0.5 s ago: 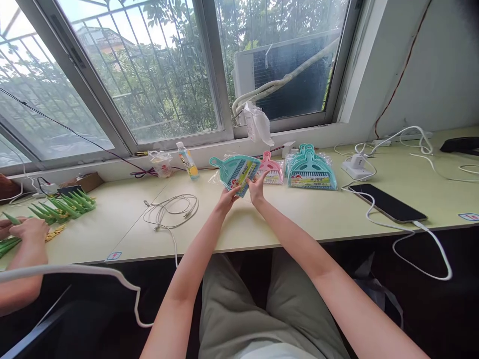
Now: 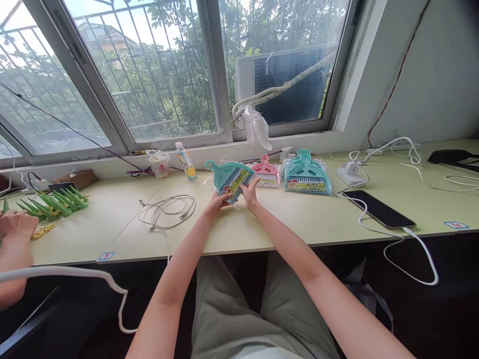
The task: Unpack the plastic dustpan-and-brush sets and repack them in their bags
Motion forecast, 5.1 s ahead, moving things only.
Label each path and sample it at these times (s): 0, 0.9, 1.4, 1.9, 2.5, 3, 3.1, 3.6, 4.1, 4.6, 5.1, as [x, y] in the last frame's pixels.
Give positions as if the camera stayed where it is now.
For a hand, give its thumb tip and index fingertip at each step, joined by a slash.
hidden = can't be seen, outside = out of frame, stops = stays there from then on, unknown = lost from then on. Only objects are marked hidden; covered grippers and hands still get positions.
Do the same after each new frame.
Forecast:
bagged teal dustpan-and-brush set: [232, 179] [214, 190] [214, 193] [218, 193] [223, 192] [216, 189] [216, 189] [220, 191] [222, 189] [232, 179] [226, 183]
left hand: [234, 195]/[232, 189] [204, 199]/[205, 194] [204, 195]/[210, 194] [211, 202]/[214, 194] [217, 207]/[218, 195] [206, 199]/[208, 194] [205, 198]/[208, 194] [213, 203]/[213, 198] [215, 204]/[216, 199] [218, 198]/[210, 180] [217, 191]/[218, 195]

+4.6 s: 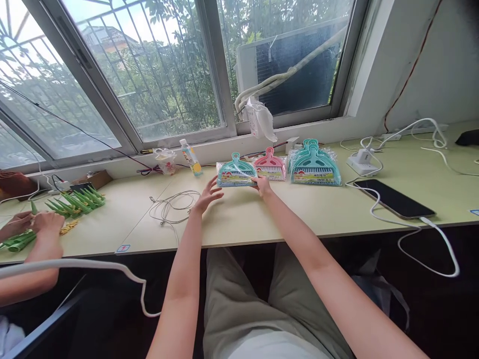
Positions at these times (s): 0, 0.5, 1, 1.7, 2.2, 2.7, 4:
bagged teal dustpan-and-brush set: [237, 174] [232, 178] [229, 179] [228, 179] [223, 182] [229, 183] [204, 190]
left hand: [223, 192]/[215, 175] [222, 186]/[223, 189] [219, 183]/[212, 177] [222, 186]/[218, 186] [217, 186]/[214, 186] [232, 194]/[233, 186] [222, 193]/[222, 190]
right hand: [248, 178]/[251, 177] [244, 181]/[246, 180] [243, 182]/[242, 178] [238, 185]/[244, 175] [238, 184]/[240, 180] [244, 186]/[242, 181] [279, 177]/[287, 169]

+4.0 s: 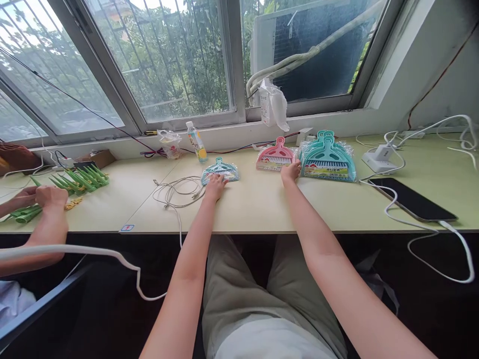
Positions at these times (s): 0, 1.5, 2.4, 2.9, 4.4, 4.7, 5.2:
pink dustpan: [275, 156] [271, 157] [232, 171] [227, 171] [245, 161] [245, 161] [237, 165]
pink brush with white bristles: [275, 157] [271, 158] [233, 172] [227, 172] [246, 162] [246, 162] [238, 166]
clear plastic bag: [275, 158] [271, 159] [232, 173] [226, 173] [178, 180] [166, 184] [175, 191]
colourful paper label card: [273, 165] [269, 165] [236, 178] [232, 178] [249, 169] [250, 169] [244, 171]
left hand: [227, 180]/[227, 177] [225, 182]/[223, 173] [219, 167]/[223, 165] [211, 166]/[215, 165] [173, 175]/[172, 173] [174, 178]/[152, 181] [226, 166]/[218, 156]
right hand: [287, 168]/[297, 161] [285, 164]/[280, 164] [250, 165]/[247, 166] [238, 174]/[241, 182] [256, 165]/[258, 163] [257, 165]/[259, 163] [250, 165]/[250, 164]

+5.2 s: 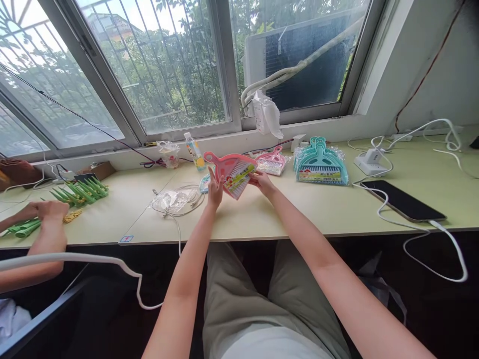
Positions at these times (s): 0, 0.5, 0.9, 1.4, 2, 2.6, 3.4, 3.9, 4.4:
pink dustpan: [234, 173] [233, 184] [239, 188] [245, 198] [241, 197] [243, 197] [243, 197] [241, 196] [231, 209]
pink brush with white bristles: [235, 174] [234, 185] [238, 189] [240, 199] [240, 196] [242, 195] [243, 194] [253, 187] [263, 181]
colourful paper label card: [240, 178] [267, 178] [273, 188] stops
left hand: [223, 174]/[215, 165] [217, 176]/[223, 179] [222, 177]/[225, 184] [230, 184]/[234, 189] [231, 182]/[233, 188] [232, 181]/[235, 186] [231, 179]/[234, 187] [228, 181]/[230, 189] [227, 193]/[218, 200]
right hand: [246, 173]/[247, 171] [269, 174]/[264, 169] [275, 171]/[274, 160] [231, 182]/[236, 182] [236, 185]/[241, 186] stops

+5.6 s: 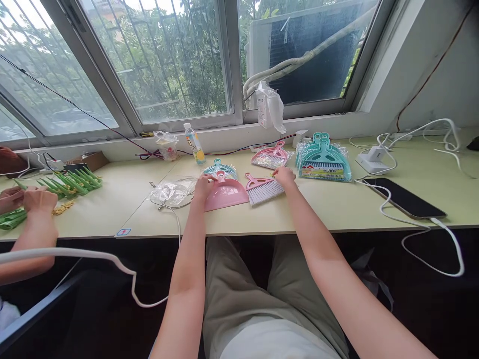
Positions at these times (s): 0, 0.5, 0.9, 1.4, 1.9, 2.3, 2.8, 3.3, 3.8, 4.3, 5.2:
pink dustpan: [226, 194] [229, 198] [230, 197] [230, 198] [230, 197] [231, 197] [247, 198] [248, 198] [250, 195] [246, 186] [225, 171]
pink brush with white bristles: [263, 188] [264, 191] [264, 191] [264, 191] [268, 193] [256, 183] [247, 198] [249, 198] [253, 195] [245, 188] [226, 172]
colourful paper label card: [290, 178] [290, 178] [290, 178] [290, 178] [290, 178] [290, 178] [290, 178] [290, 178] [290, 178] [290, 178] [271, 180]
left hand: [215, 182]/[218, 181] [218, 183]/[220, 183] [207, 179]/[213, 179] [214, 180]/[216, 182] [219, 182]/[218, 187] [221, 184]/[219, 189] [224, 188]/[228, 175] [230, 186]/[234, 186] [236, 189]/[237, 189] [231, 174]/[233, 174] [218, 175]/[216, 172]
right hand: [275, 176]/[273, 175] [274, 170]/[268, 170] [262, 172]/[261, 175] [254, 184]/[258, 183] [254, 189]/[257, 188] [251, 172]/[255, 171] [237, 188]/[243, 187] [237, 188]/[241, 189] [239, 187]/[244, 186] [240, 176]/[243, 176] [259, 180]/[255, 178]

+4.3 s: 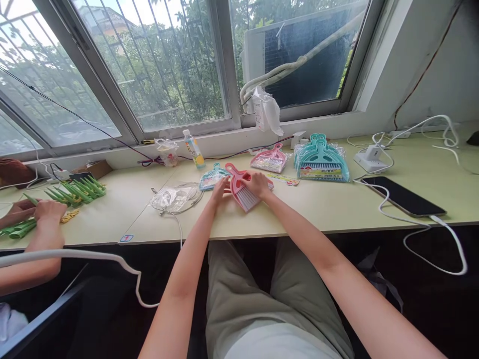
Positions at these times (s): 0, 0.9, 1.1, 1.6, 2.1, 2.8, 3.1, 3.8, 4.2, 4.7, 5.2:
pink dustpan: [245, 189] [224, 175] [219, 173] [219, 174] [218, 174] [217, 173] [224, 176] [229, 176] [228, 175] [232, 177] [233, 177]
pink brush with white bristles: [244, 191] [225, 176] [222, 174] [222, 175] [221, 175] [219, 174] [226, 178] [230, 177] [229, 176] [232, 178] [234, 178]
colourful paper label card: [286, 181] [268, 183] [260, 180] [257, 192] [259, 193] [248, 179] [247, 169] [239, 179] [238, 179] [239, 184] [239, 185]
left hand: [230, 179]/[232, 178] [217, 180]/[215, 177] [217, 180]/[211, 173] [217, 181]/[211, 175] [216, 181]/[210, 174] [214, 178]/[208, 172] [223, 180]/[214, 172] [231, 181]/[223, 172] [230, 185]/[221, 172] [233, 188]/[227, 172] [232, 187]/[227, 172]
right hand: [239, 180]/[242, 180] [258, 183]/[254, 182] [260, 182]/[255, 181] [252, 193]/[253, 188] [254, 195]/[254, 187] [244, 176]/[248, 172] [244, 171]/[248, 172] [239, 183]/[240, 185] [237, 181]/[241, 183] [246, 173]/[247, 176] [249, 175]/[252, 173]

